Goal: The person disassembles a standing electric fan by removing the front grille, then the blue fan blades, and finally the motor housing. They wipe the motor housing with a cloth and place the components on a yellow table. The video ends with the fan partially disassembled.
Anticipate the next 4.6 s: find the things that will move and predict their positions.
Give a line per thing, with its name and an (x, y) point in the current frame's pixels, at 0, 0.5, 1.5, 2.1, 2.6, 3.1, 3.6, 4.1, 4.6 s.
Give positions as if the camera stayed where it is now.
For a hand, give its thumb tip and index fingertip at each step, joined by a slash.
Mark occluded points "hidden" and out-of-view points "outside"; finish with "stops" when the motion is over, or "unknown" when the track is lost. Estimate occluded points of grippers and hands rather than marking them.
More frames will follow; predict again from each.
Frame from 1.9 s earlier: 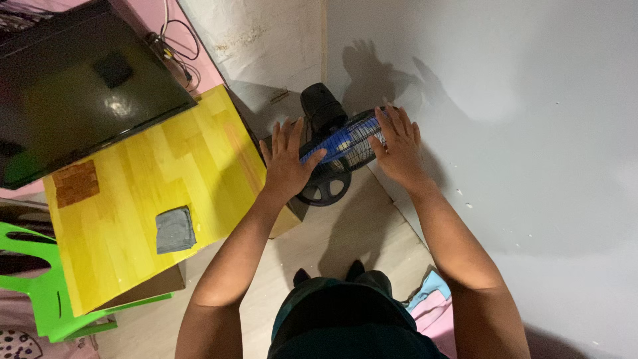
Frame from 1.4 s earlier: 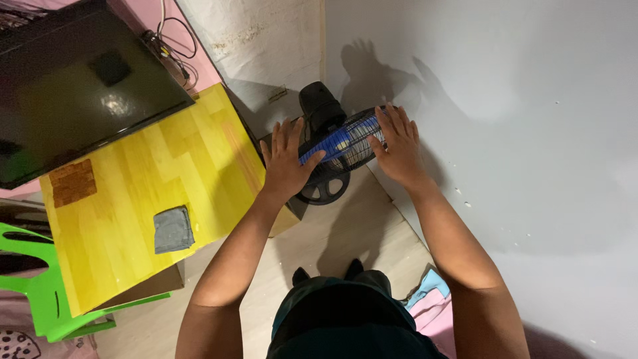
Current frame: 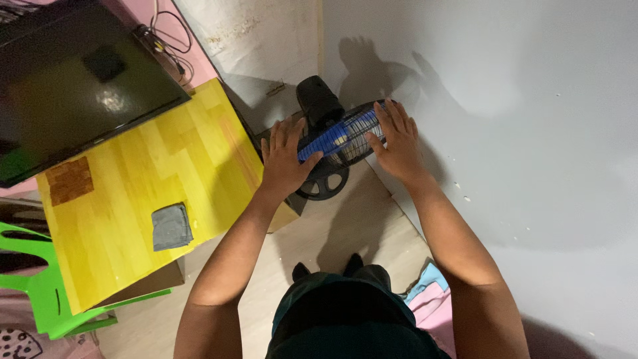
black wire front grille: (347, 144) (355, 147) (358, 143) (356, 144) (347, 143) (349, 146) (348, 150) (347, 161) (346, 164)
left hand: (321, 156)/(300, 119) (322, 186)/(299, 140) (332, 175)/(305, 145) (317, 163)/(305, 160) (311, 162)/(297, 152) (318, 179)/(285, 141) (288, 191)/(270, 174) (292, 174)/(303, 166) (298, 166)/(307, 157)
right hand: (367, 134)/(376, 105) (412, 110)/(420, 98) (414, 102)/(404, 101) (411, 107)/(404, 105) (409, 106)/(402, 104) (409, 106)/(404, 105) (411, 111)/(403, 111) (399, 120)/(393, 121) (404, 126)/(397, 125)

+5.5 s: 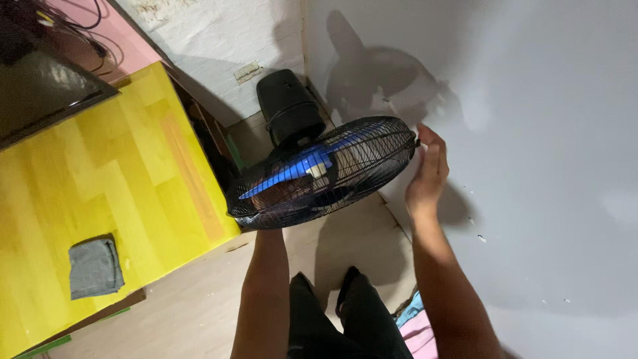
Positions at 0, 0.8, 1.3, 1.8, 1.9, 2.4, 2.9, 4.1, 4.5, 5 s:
black wire front grille: (326, 182) (328, 182) (326, 186) (325, 191) (325, 194) (329, 209) (314, 244) (140, 267) (135, 222) (103, 229)
left hand: (256, 175)/(270, 163) (255, 173)/(271, 163) (255, 175)/(270, 164) (255, 175)/(271, 166) (256, 176)/(271, 166) (263, 190)/(280, 182) (230, 232)/(248, 229) (86, 268)/(69, 264) (113, 272)/(86, 277) (32, 308)/(31, 313)
right hand: (437, 148)/(421, 131) (395, 133)/(374, 124) (404, 132)/(382, 126) (394, 130)/(384, 135) (391, 131)/(381, 137) (383, 156)/(373, 161) (368, 201)/(359, 205) (220, 260)/(215, 247) (214, 231)/(215, 222) (175, 237)/(183, 221)

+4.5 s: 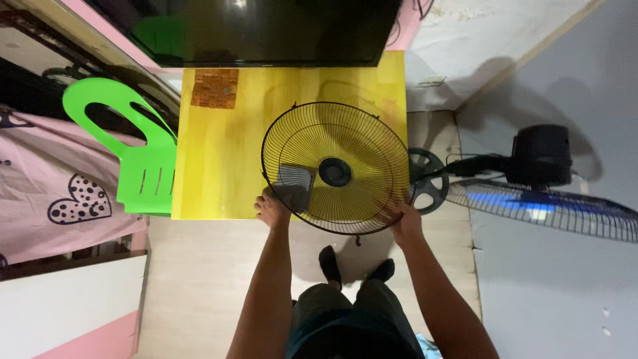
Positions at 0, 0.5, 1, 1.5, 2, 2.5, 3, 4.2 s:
black wire front grille: (336, 170) (309, 163) (297, 155) (299, 149) stops
white blade cap nut: (536, 213) (536, 213) (536, 213) (536, 213) (536, 213) (536, 213) (536, 213) (498, 198)
left hand: (289, 197)/(268, 190) (227, 195)/(223, 197) (227, 174)/(225, 169) (243, 178)/(232, 169) (296, 145)/(271, 124) (456, 174)/(456, 137) (552, 227)/(556, 190) (481, 226)/(471, 220)
right hand: (396, 208)/(397, 201) (362, 197)/(369, 187) (344, 190)/(359, 183) (348, 172)/(360, 150) (374, 168)/(396, 146) (487, 204)/(532, 179) (620, 241)/outside (514, 200)/(496, 197)

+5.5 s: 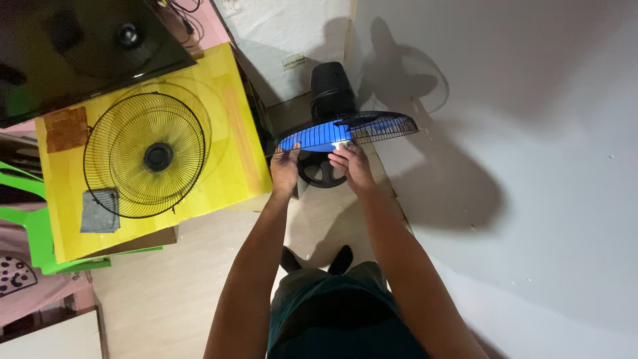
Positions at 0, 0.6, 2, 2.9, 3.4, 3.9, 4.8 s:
left hand: (297, 146)/(298, 143) (296, 147)/(297, 143) (295, 146)/(295, 143) (322, 161)/(303, 142) (327, 157)/(318, 142) (325, 154)/(319, 143) (335, 146)/(316, 137)

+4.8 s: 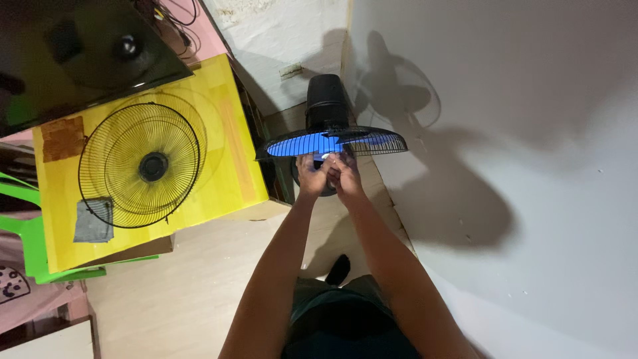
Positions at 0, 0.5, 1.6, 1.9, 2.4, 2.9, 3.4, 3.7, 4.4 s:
white blade cap nut: (328, 158) (345, 169) hidden hidden hidden hidden hidden hidden (333, 168)
left hand: (333, 158)/(315, 148) (330, 156)/(319, 149) (325, 147)/(322, 146) (323, 146)/(318, 145) (325, 146)/(319, 142) (324, 143)/(317, 140) (326, 147)/(321, 142) (324, 156)/(319, 148) (318, 161)/(319, 157)
right hand: (338, 157)/(334, 156) (358, 161)/(342, 164) (331, 158)/(341, 149) (330, 158)/(338, 151) (329, 158)/(334, 155) (338, 157)/(342, 155) (331, 160)/(341, 154) (329, 158)/(339, 152) (326, 146)/(326, 152)

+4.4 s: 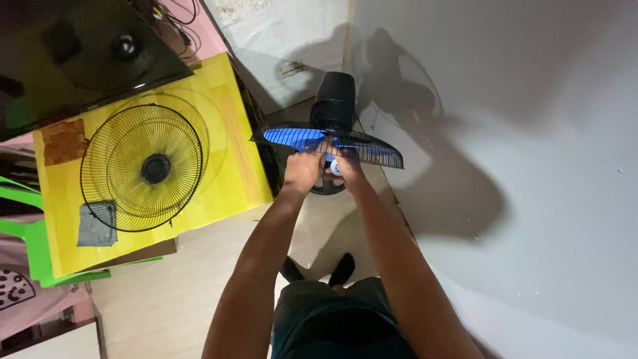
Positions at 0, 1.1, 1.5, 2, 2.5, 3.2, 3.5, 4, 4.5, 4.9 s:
blue fan blades: (328, 145) (333, 146) (330, 148) (330, 158) (327, 158) (330, 155) stops
white blade cap nut: (336, 168) (333, 174) (330, 176) (331, 185) (332, 182) (334, 180) (335, 179) (337, 176) (338, 171) (340, 172)
left hand: (320, 161)/(321, 156) (324, 169)/(328, 151) (322, 170)/(324, 156) (323, 174)/(328, 157) (300, 180)/(300, 168) (262, 149)/(274, 120) (268, 140)/(275, 114) (264, 148)/(274, 114) (265, 147)/(277, 120) (267, 146)/(278, 122)
right hand: (329, 145)/(328, 151) (331, 150)/(330, 150) (329, 153)/(328, 153) (331, 165)/(335, 155) (325, 159)/(330, 160) (327, 156)/(336, 154) (330, 154)/(336, 153) stops

